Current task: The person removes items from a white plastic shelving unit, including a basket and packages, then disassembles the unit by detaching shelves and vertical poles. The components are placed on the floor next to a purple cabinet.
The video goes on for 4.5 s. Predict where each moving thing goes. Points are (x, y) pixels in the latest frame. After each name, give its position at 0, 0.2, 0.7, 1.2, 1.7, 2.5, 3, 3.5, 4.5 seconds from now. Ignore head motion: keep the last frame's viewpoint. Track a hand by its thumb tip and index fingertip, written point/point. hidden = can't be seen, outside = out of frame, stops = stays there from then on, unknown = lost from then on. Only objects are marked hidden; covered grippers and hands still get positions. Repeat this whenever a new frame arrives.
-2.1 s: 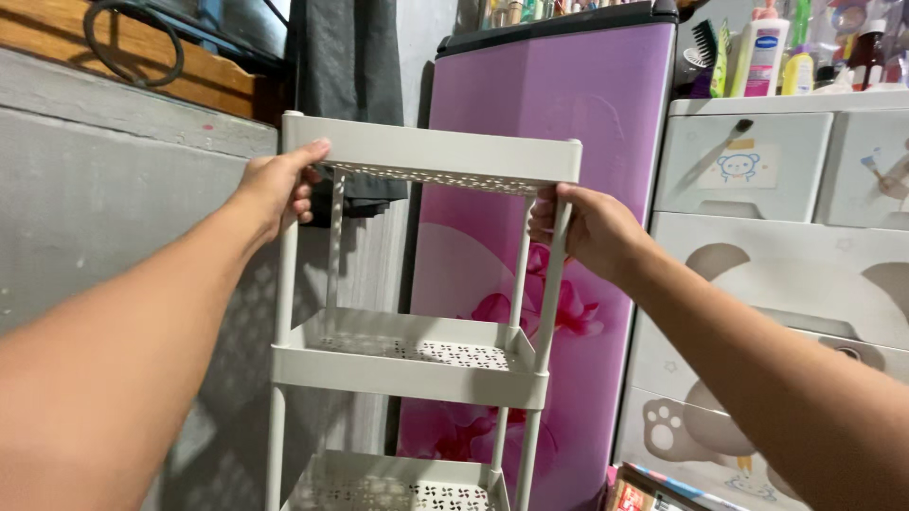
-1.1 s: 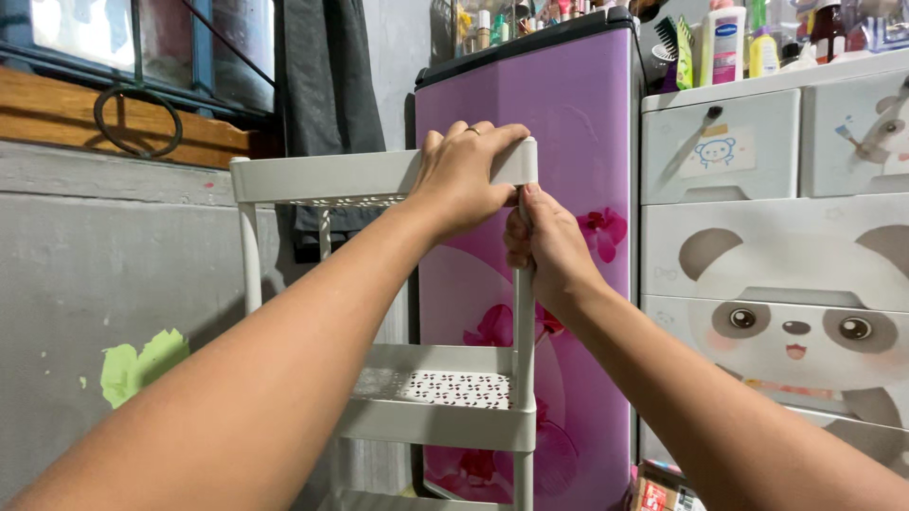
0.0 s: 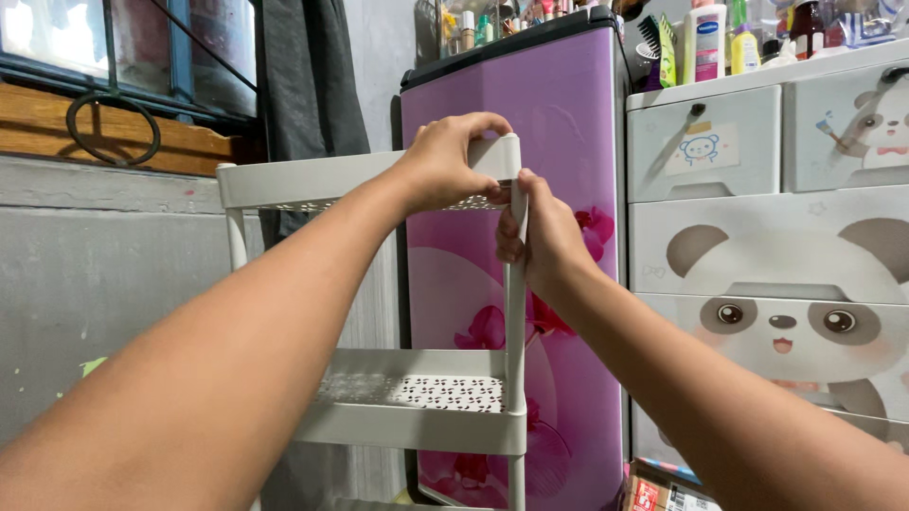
white plastic shelving unit: (398, 407) (398, 406) (378, 407) (447, 405) (477, 393) (432, 403) (422, 401) (409, 399) (436, 399)
white perforated shelf tray: (369, 180) (373, 178) (383, 172) (451, 174) (480, 177) (415, 179) (415, 177) (401, 174) (430, 174)
left hand: (497, 196)/(504, 136) (495, 195)/(503, 138) (444, 136)/(452, 128) (475, 163)/(428, 133) (416, 196)/(392, 147) (457, 199)/(462, 145) (430, 201)/(440, 144) (411, 187)/(426, 129) (366, 278)/(361, 304)
right hand: (524, 173)/(493, 199) (509, 179)/(487, 194) (528, 220)/(527, 222) (555, 204)/(542, 209) (557, 201)/(542, 208) (483, 196)/(465, 211) (470, 190)/(440, 207) (448, 181)/(420, 192) (476, 205)/(485, 205)

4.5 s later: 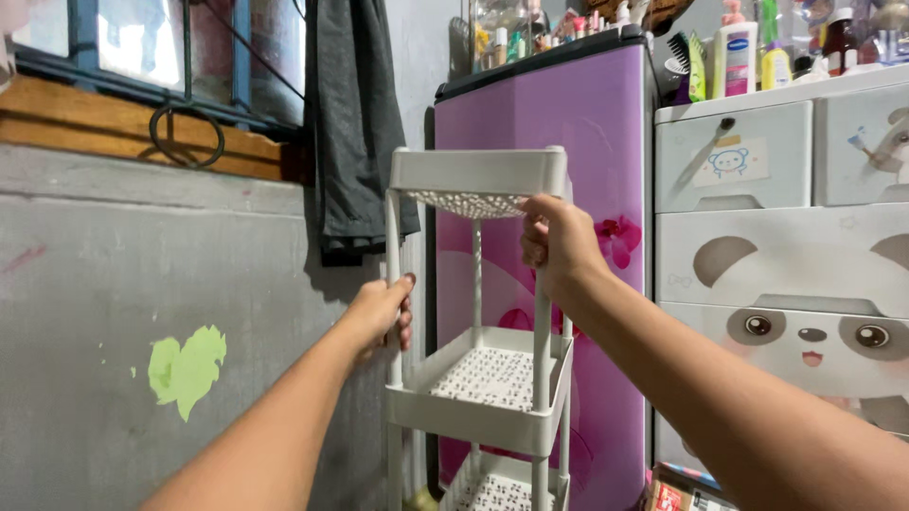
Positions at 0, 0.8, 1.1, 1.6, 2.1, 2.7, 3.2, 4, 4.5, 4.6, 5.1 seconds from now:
white plastic shelving unit: (479, 393) (494, 423) (519, 426) (523, 419) (488, 408) (482, 396) (465, 396) (425, 396) (430, 399) (435, 399) (457, 395)
white perforated shelf tray: (479, 180) (582, 229) (606, 240) (616, 237) (597, 226) (589, 218) (565, 209) (507, 198) (408, 156) (417, 154) (468, 152)
left hand: (411, 277)/(406, 302) (496, 288)/(476, 305) (523, 293)/(504, 310) (566, 244)/(556, 249) (658, 299)/(647, 297) (672, 279)/(675, 295) (660, 277)/(658, 292) (590, 258)/(586, 259) (472, 197)/(485, 205) (458, 179)/(471, 190) (465, 147)/(476, 168)
right hand: (524, 210)/(532, 210) (626, 277)/(636, 291) (666, 291)/(713, 274) (666, 288)/(701, 268) (636, 272)/(668, 247) (616, 255)/(659, 240) (605, 254)/(631, 236) (568, 180)/(571, 220) (470, 112)/(477, 165) (452, 94)/(461, 152) (461, 65)/(468, 114)

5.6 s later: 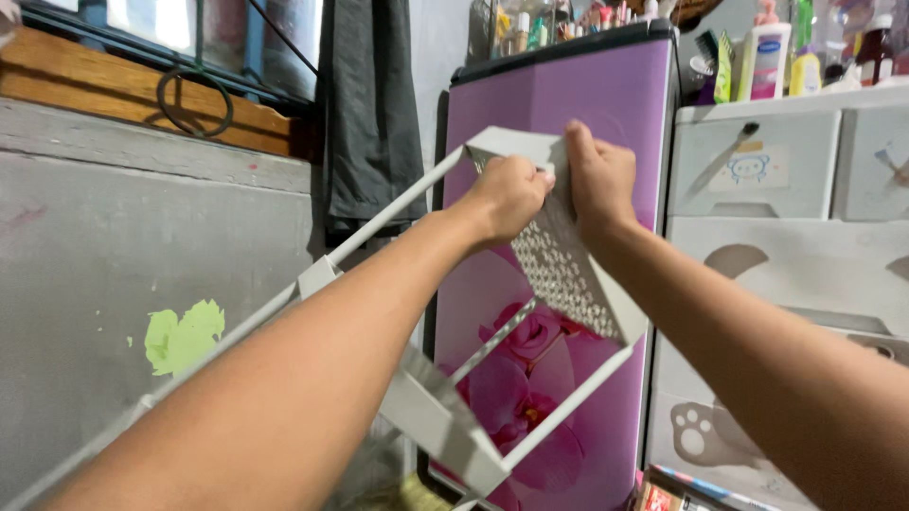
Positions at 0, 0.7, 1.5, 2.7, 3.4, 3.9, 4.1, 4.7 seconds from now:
white plastic shelving unit: (412, 390) (340, 436) outside outside outside (348, 486) (372, 462) (435, 386)
white perforated shelf tray: (561, 241) (526, 404) outside (489, 499) outside (469, 397) (494, 324) (485, 167)
left hand: (550, 175)/(537, 197) (530, 356)/(521, 364) (504, 498)/(497, 502) (519, 507)/outside outside (449, 391)/(439, 395) (445, 315)/(436, 314) (353, 230)/(339, 251)
right hand: (576, 125)/(566, 165) (551, 330)/(542, 346) (502, 507)/(519, 487) outside/(529, 495) outside (519, 448)/(549, 423) (508, 460)/(510, 468) (577, 301)/(583, 293)

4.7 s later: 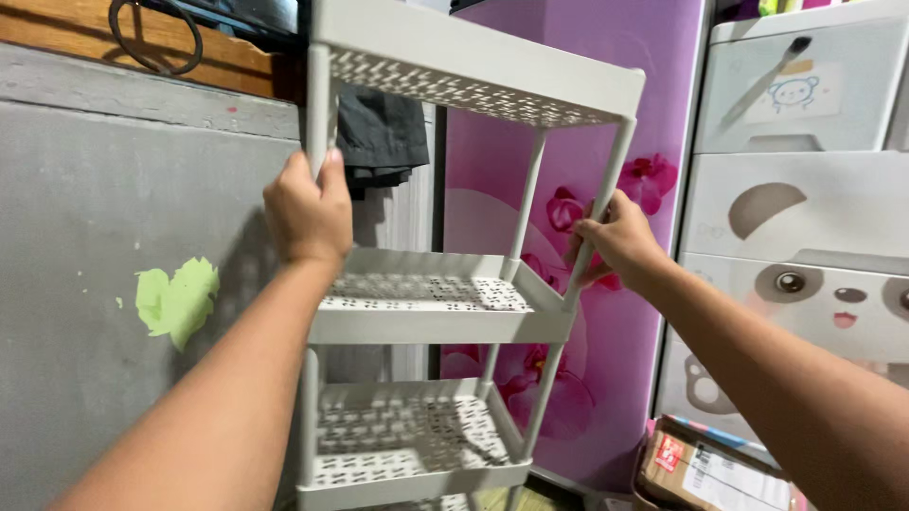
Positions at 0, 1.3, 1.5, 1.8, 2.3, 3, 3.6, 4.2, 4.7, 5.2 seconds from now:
white plastic shelving unit: (433, 312) (468, 302) (466, 302) (494, 310) (444, 308) (446, 310) (449, 306) (451, 306) (467, 311) (463, 316)
white perforated shelf tray: (476, 71) (481, 117) (493, 115) (514, 114) (453, 110) (435, 105) (437, 99) (442, 103) (459, 97) (473, 73)
left hand: (335, 149)/(323, 175) (528, 357)/(487, 306) (557, 349)/(495, 303) (520, 338)/(499, 323) (386, 319)/(376, 296) (449, 127)/(455, 138) (423, 119)/(433, 134) (438, 118)/(457, 138) (424, 120)/(438, 144) (433, 105)/(438, 124)
right hand: (580, 221)/(586, 213) (584, 266)/(586, 263) (536, 271)/(540, 270) (583, 252)/(591, 247) (510, 273)/(505, 268) (492, 131)/(491, 67) (446, 130)/(443, 74) (455, 123)/(449, 75) (432, 132)/(426, 85) (486, 69)/(461, 12)

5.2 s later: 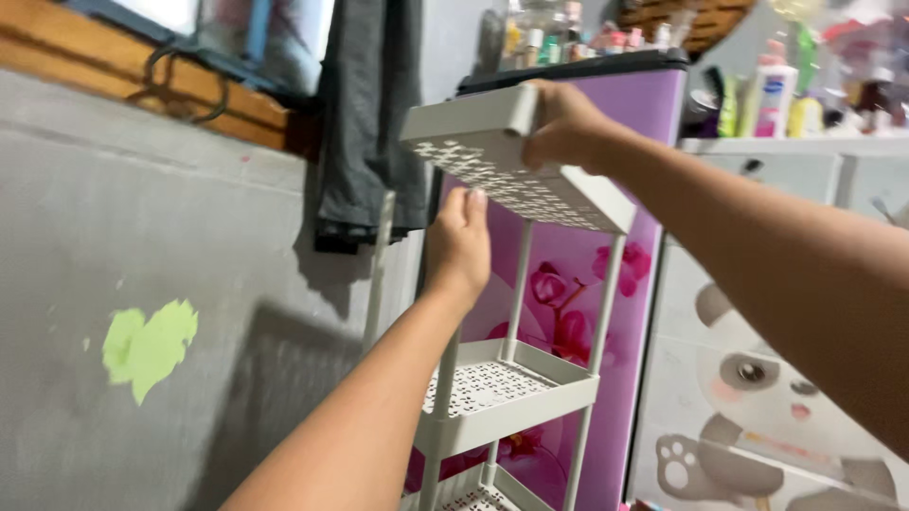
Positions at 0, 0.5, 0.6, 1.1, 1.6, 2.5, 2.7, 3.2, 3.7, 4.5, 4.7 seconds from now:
white plastic shelving unit: (483, 395) (492, 381) (493, 382) (477, 371) (377, 366) (381, 402) stops
white perforated shelf tray: (514, 163) (556, 109) (602, 74) (742, 164) (678, 345) outside outside outside outside outside outside
left hand: (480, 190)/(479, 205) (492, 254)/(479, 258) (488, 281)/(475, 290) (458, 292)/(444, 329) (427, 296)/(414, 328) (475, 456)/(451, 452) (450, 507)/outside outside outside outside outside
right hand: (528, 163)/(511, 111) (577, 126)/(588, 77) (626, 80)/(662, 27) (770, 179)/(819, 123) (706, 332)/(729, 293) outside/(611, 478) outside outside outside outside outside

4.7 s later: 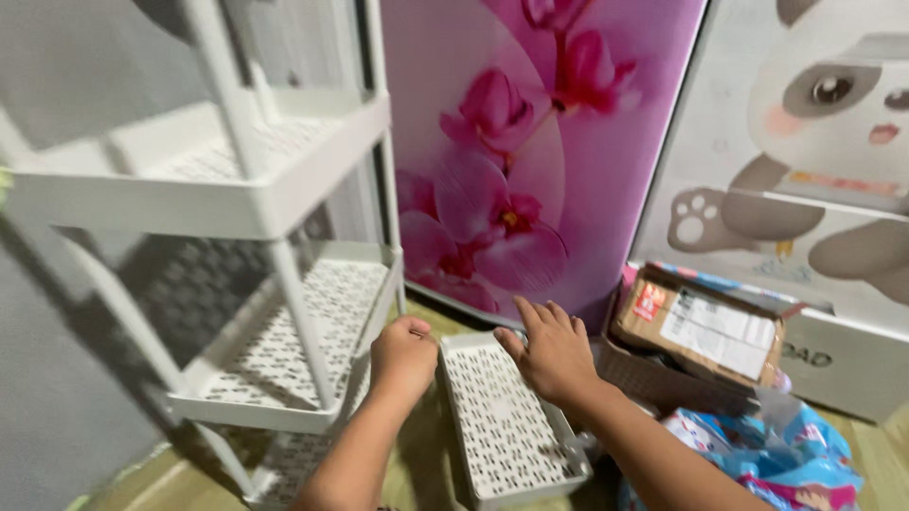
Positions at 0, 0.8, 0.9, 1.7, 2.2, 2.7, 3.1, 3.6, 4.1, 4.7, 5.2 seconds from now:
white plastic shelving unit: (234, 227) (209, 226) (201, 217) (196, 228) (196, 226) (194, 223) (196, 227) (192, 223) (189, 224) stops
left hand: (425, 340)/(427, 333) (173, 165)/(128, 182) (198, 194)/(135, 189) (209, 231)/(150, 215) (221, 229)/(156, 202) (227, 234)/(164, 206) (239, 233)/(164, 198) (233, 237)/(146, 193) (223, 241)/(71, 93) (237, 246)/(113, 142) (239, 255)/(100, 114)
right hand: (499, 332)/(521, 297) (42, 3)/(95, 58) outside/(125, 54) outside/(112, 46) (104, 25)/(129, 70) (108, 35)/(143, 93) (115, 43)/(129, 78) outside/(145, 90) (96, 47)/(145, 70) (103, 14)/(181, 78) (141, 87)/(197, 74)

